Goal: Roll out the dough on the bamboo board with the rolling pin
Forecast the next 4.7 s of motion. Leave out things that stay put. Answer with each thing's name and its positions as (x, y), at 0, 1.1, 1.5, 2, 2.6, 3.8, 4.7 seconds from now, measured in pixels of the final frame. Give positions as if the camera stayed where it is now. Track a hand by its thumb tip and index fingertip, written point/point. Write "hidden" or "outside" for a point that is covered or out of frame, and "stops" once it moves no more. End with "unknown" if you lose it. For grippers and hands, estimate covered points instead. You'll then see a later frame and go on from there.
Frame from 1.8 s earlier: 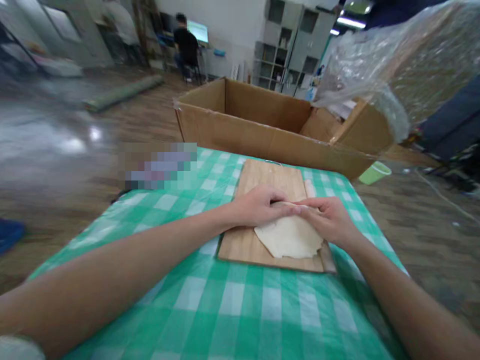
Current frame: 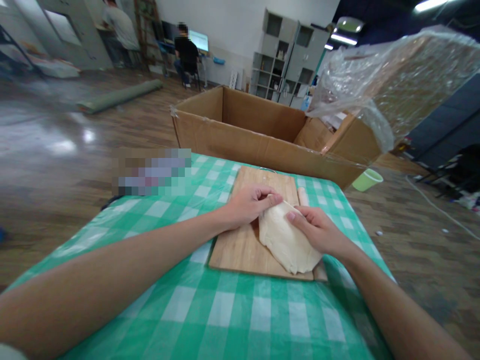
pale flat dough sheet: (288, 238) (289, 225) (288, 235) (288, 241) (292, 237) (289, 236) (285, 246)
left hand: (285, 199)/(279, 210) (286, 202)/(278, 210) (281, 200)/(275, 211) (282, 199)/(279, 209) (290, 211)/(284, 212) (287, 215)/(282, 217) (289, 218)/(287, 220)
right hand: (286, 215)/(289, 230) (298, 199)/(296, 216) (289, 207)/(286, 221) (285, 210)/(288, 228) (296, 202)/(294, 215) (288, 209)/(289, 211) (284, 215)/(284, 211)

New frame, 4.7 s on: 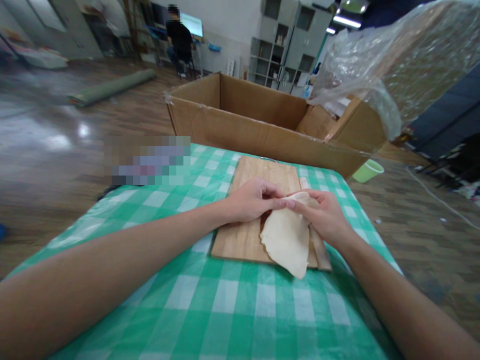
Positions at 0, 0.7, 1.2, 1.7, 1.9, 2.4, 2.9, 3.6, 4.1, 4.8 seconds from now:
pale flat dough sheet: (288, 235) (283, 229) (280, 232) (275, 232) (273, 232) (278, 224) (273, 230) (276, 221) (275, 222) (275, 226)
left hand: (292, 206)/(291, 209) (293, 204)/(279, 212) (291, 203)/(278, 210) (289, 203)/(279, 210) (289, 203)/(281, 211) (290, 199)/(281, 208) (283, 204)/(276, 211) (290, 202)/(288, 205) (287, 203)/(288, 182) (289, 207)/(289, 190)
right hand: (287, 204)/(287, 200) (292, 199)/(291, 201) (295, 198)/(295, 208) (295, 198)/(298, 210) (288, 206)/(290, 209) (294, 198)/(297, 203) (287, 207)/(289, 212) (293, 197)/(294, 201) (290, 202)/(283, 192) (290, 203)/(287, 208)

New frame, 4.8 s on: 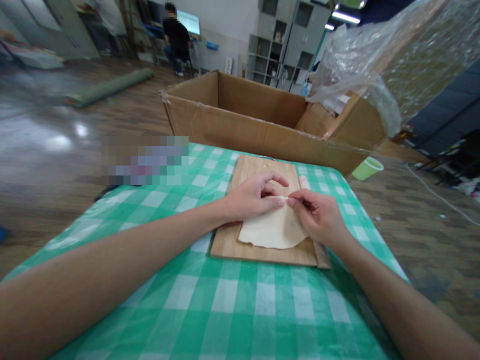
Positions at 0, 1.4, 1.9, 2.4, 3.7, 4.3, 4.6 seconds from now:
left hand: (288, 205)/(288, 189) (283, 200)/(284, 196) (288, 200)/(288, 196) (287, 196)/(289, 199) (287, 192)/(284, 197) (285, 197)/(287, 199) (284, 197)/(284, 202)
right hand: (289, 201)/(287, 206) (281, 207)/(282, 200) (286, 202)/(288, 193) (287, 199)/(284, 199) (285, 201)/(283, 196) (285, 203)/(284, 193) (284, 203)/(282, 198)

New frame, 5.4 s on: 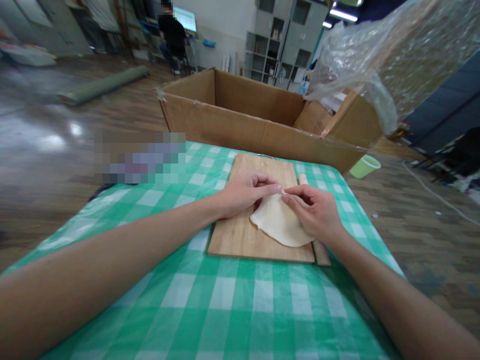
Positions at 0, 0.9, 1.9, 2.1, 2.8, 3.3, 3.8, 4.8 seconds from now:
pale flat dough sheet: (281, 220) (282, 220) (276, 213) (275, 209) (277, 220) (276, 218) (271, 199) (271, 206)
left hand: (282, 191)/(284, 192) (285, 198)/(281, 202) (283, 186)/(277, 189) (280, 181)/(274, 184) (287, 192)/(287, 192) (284, 188)/(279, 192) (269, 168)/(268, 174) (273, 172)/(272, 178)
right hand: (284, 198)/(283, 195) (285, 197)/(285, 196) (278, 206)/(288, 216) (285, 193)/(287, 212) (282, 199)/(288, 215) (278, 200)/(285, 212) (286, 192)/(286, 211) (286, 193)/(291, 214)

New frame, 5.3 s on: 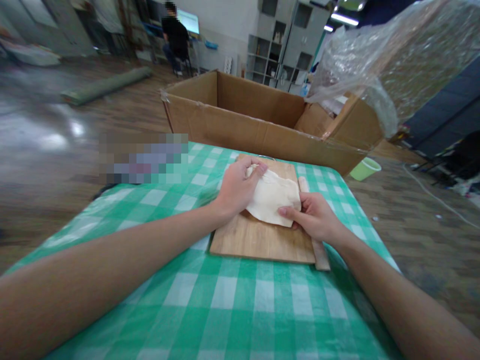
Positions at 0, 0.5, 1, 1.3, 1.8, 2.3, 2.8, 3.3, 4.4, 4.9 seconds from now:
pale flat dough sheet: (273, 197) (279, 199) (285, 197) (287, 201) (287, 186) (275, 187) (276, 186) (271, 193) (269, 195) (268, 198)
left hand: (265, 166)/(264, 172) (269, 169)/(267, 175) (282, 188)/(275, 176) (288, 207)/(282, 196) (289, 204)/(289, 187) (285, 191)/(275, 187) (281, 185)/(281, 182) (271, 171)/(272, 163) (275, 172)/(272, 172) (275, 174)/(272, 174)
right hand: (277, 211)/(287, 218) (279, 211)/(281, 214) (303, 182)/(293, 187) (303, 182)/(296, 193) (302, 183)/(290, 176) (273, 207)/(280, 211) (274, 208)/(278, 211) (282, 213)/(281, 217) (289, 206)/(286, 197) (286, 227)/(288, 222)

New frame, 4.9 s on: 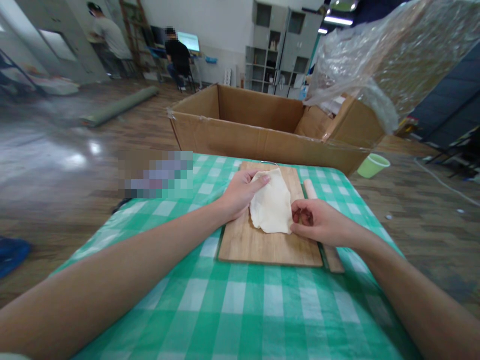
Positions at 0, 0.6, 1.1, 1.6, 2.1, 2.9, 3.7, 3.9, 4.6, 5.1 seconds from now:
wooden rolling pin: (321, 223) (321, 223) (321, 223) (321, 223) (321, 223) (317, 222) (303, 209) (301, 234) (284, 228) (281, 224)
left hand: (277, 179)/(275, 179) (274, 177)/(270, 174) (274, 177)/(271, 175) (270, 179)/(269, 172) (279, 194)/(282, 192) (291, 218)/(294, 206) (252, 154)/(256, 143) (279, 135)/(279, 149) (254, 212)/(247, 215) (255, 209)/(247, 218)
right hand: (292, 231)/(293, 226) (279, 230)/(287, 224) (277, 229)/(286, 219) (281, 216)/(285, 220) (311, 186)/(317, 199) (307, 199)/(314, 194) (289, 211)/(284, 199) (274, 232)/(263, 224) (297, 204)/(305, 218) (296, 212)/(302, 226)

